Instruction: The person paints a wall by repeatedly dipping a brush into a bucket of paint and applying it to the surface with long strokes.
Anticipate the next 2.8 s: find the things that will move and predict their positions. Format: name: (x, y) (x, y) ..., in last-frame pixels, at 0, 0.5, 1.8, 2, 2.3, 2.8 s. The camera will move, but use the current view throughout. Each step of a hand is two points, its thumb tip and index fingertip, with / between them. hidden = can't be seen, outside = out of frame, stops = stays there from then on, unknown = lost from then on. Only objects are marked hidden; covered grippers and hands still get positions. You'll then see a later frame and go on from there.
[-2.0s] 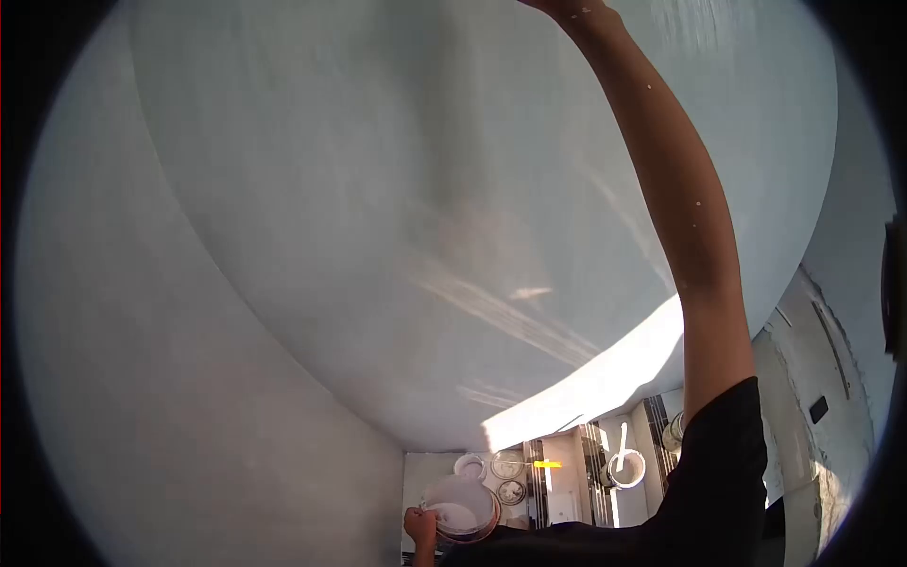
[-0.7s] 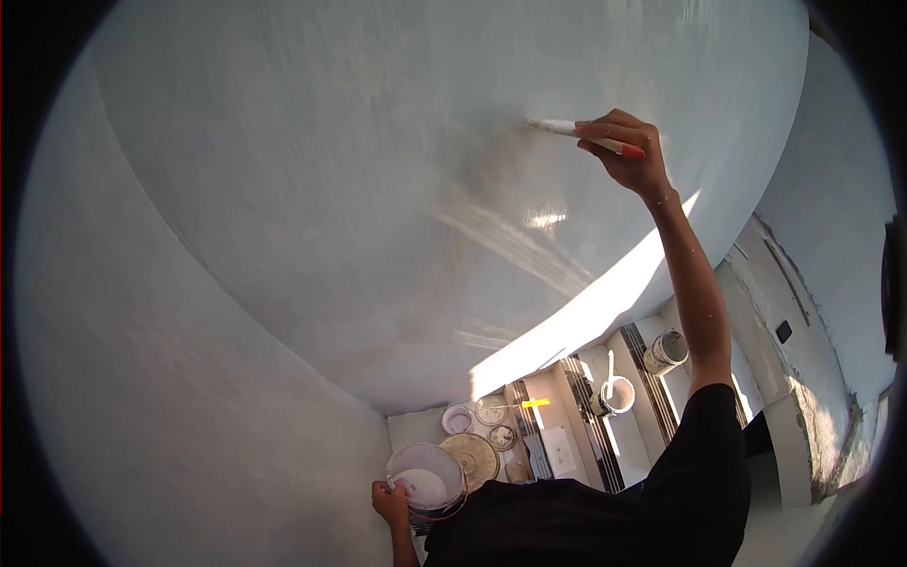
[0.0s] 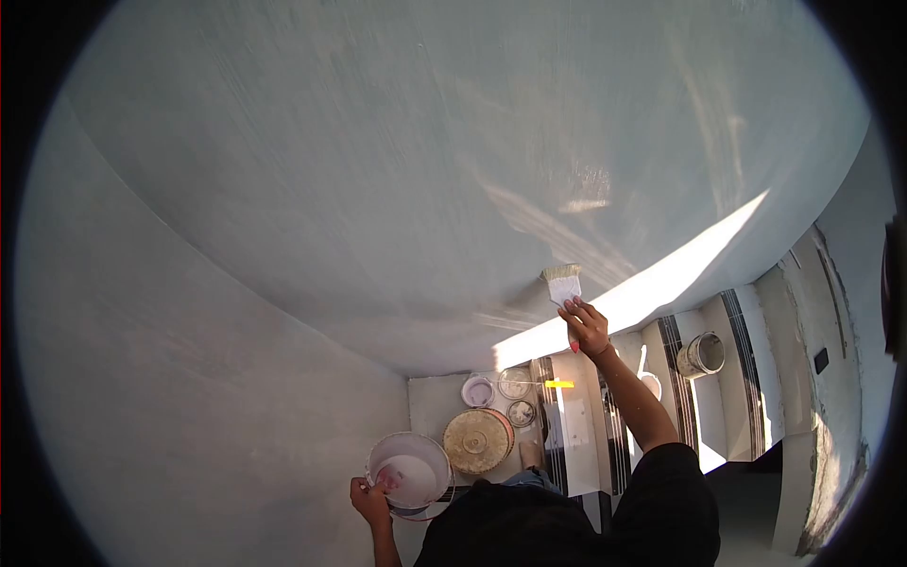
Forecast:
wide paintbrush with red-tipped handle: (567, 298) (546, 374) (388, 441) (401, 450) (436, 420) outside
blue and red paint bucket with wire handle: (410, 472) (392, 455) (385, 443) (386, 440) (392, 424) (392, 429)
left hand: (382, 485)/(369, 486) (364, 475)/(349, 469) (367, 465)/(353, 460) (363, 459)/(348, 454) (359, 437)/(346, 432) (369, 441)/(355, 439)
right hand: (568, 322)/(560, 310) (550, 370)/(551, 365) (387, 440)/(386, 434) (419, 454)/(420, 446) (459, 418)/(448, 404) outside

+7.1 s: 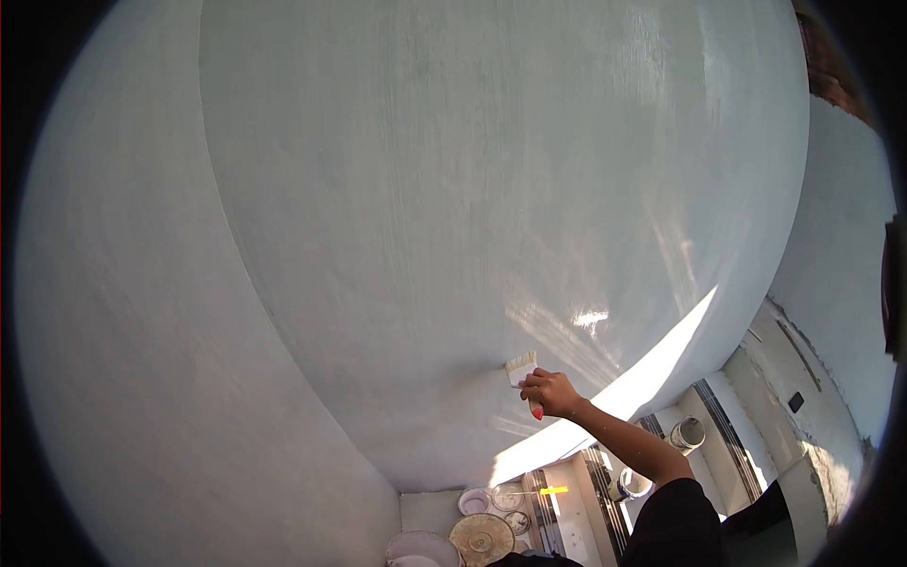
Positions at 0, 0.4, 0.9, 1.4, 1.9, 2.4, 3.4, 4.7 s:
wide paintbrush with red-tipped handle: (527, 381) (542, 174) (525, 314) (521, 457) (475, 513) (467, 507) (597, 345) (594, 154)
blue and red paint bucket with wire handle: (422, 551) (416, 557) (420, 550) (432, 525) (462, 526) (471, 517) (484, 481) (432, 532)
left hand: outside outside (398, 564)/(384, 564) (413, 541)/(399, 538) (444, 545)/(431, 544) (462, 540)/(449, 536) (451, 495)/(435, 492) (410, 545)/(400, 547)
right hand: (532, 393)/(525, 393) (544, 180)/(537, 174) (524, 332)/(518, 331) (530, 449)/(529, 446) (478, 512)/(475, 511) (461, 504)/(460, 502) (624, 338)/(604, 330) (594, 177)/(588, 169)

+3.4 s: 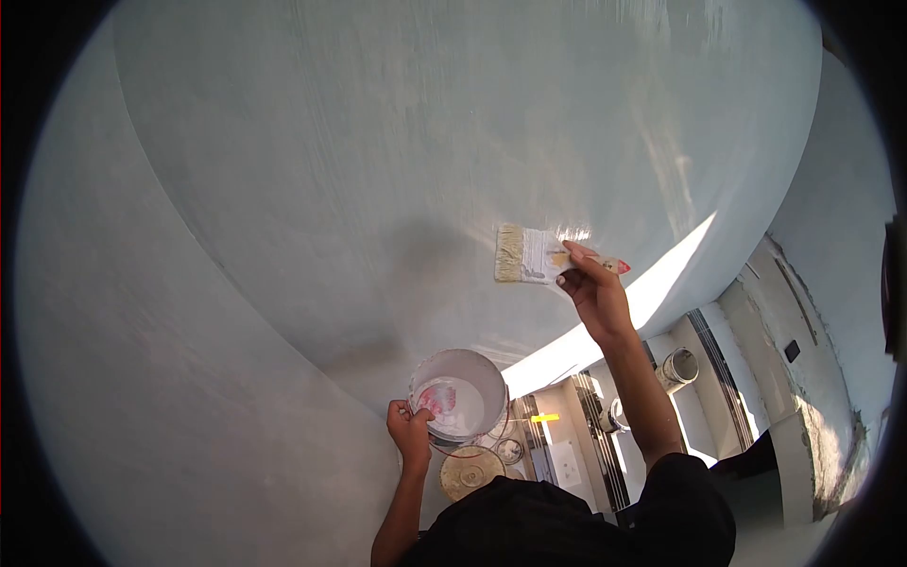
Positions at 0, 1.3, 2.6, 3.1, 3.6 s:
wide paintbrush with red-tipped handle: (553, 258) (542, 70) hidden hidden (532, 198)
blue and red paint bucket with wire handle: (458, 397) (422, 453) hidden hidden hidden
left hand: (427, 411)/(411, 409) (402, 468)/(393, 470) unknown
right hand: (580, 252)/(561, 243) (546, 92)/(536, 84) unknown

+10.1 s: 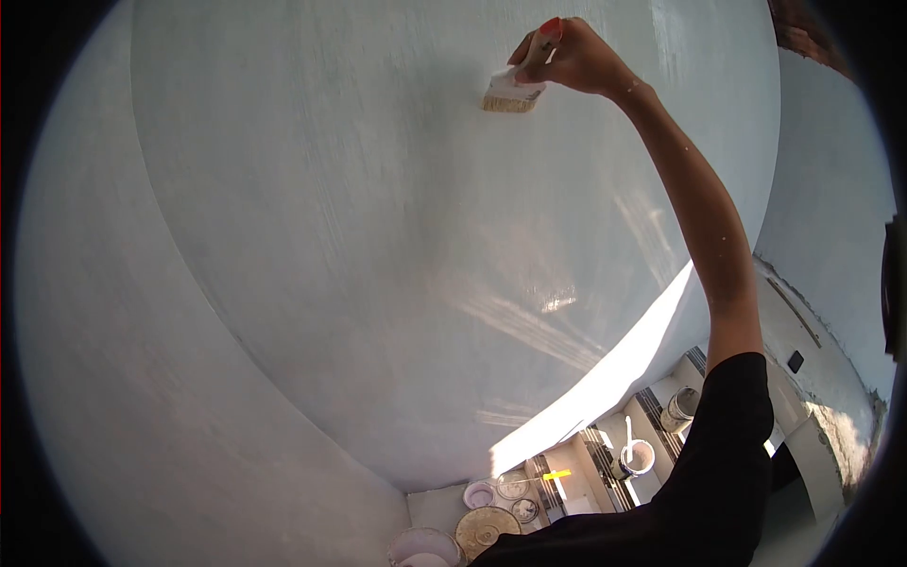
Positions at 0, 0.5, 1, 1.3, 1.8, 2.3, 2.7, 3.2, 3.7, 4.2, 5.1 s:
wide paintbrush with red-tipped handle: (524, 74) (530, 275) (523, 384) (517, 278) (525, 213) (530, 411) (538, 456) (499, 509) (490, 535) (507, 470) (507, 411)
blue and red paint bucket with wire handle: (425, 550) (424, 550) (422, 549) (426, 550) (428, 558) outside (424, 558) (445, 522) (452, 513) (434, 534) (425, 556)

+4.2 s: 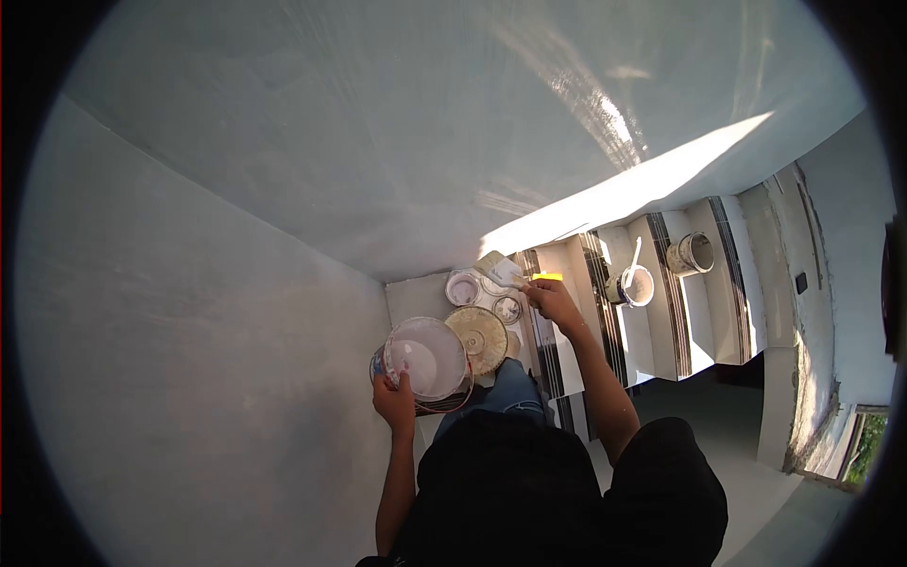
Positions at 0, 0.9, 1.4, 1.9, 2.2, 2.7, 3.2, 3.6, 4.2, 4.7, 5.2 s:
wide paintbrush with red-tipped handle: (516, 279) (522, 198) (573, 189) (565, 143) (520, 220) (525, 159) (517, 146) (494, 235) (510, 30) (478, 223) (460, 155)
blue and red paint bucket with wire handle: (421, 360) (411, 388) (405, 389) (411, 368) (412, 376) (426, 371) (396, 350) (389, 351) stops
left hand: (403, 374)/(393, 386) (389, 403)/(381, 418) (384, 404)/(375, 419) (389, 386)/(379, 402) (392, 393)/(382, 410) (402, 387)/(393, 402) (379, 363)/(366, 376) (371, 363)/(360, 373) stops
right hand: (523, 286)/(524, 296) (520, 210)/(517, 215) (574, 199)/(571, 208) (566, 166)/(562, 164) (520, 229)/(521, 234) (525, 174)/(513, 179) (517, 162)/(506, 175) (494, 234)/(489, 247) (506, 70)/(480, 94) (476, 231)/(472, 249) (457, 164)/(452, 188)

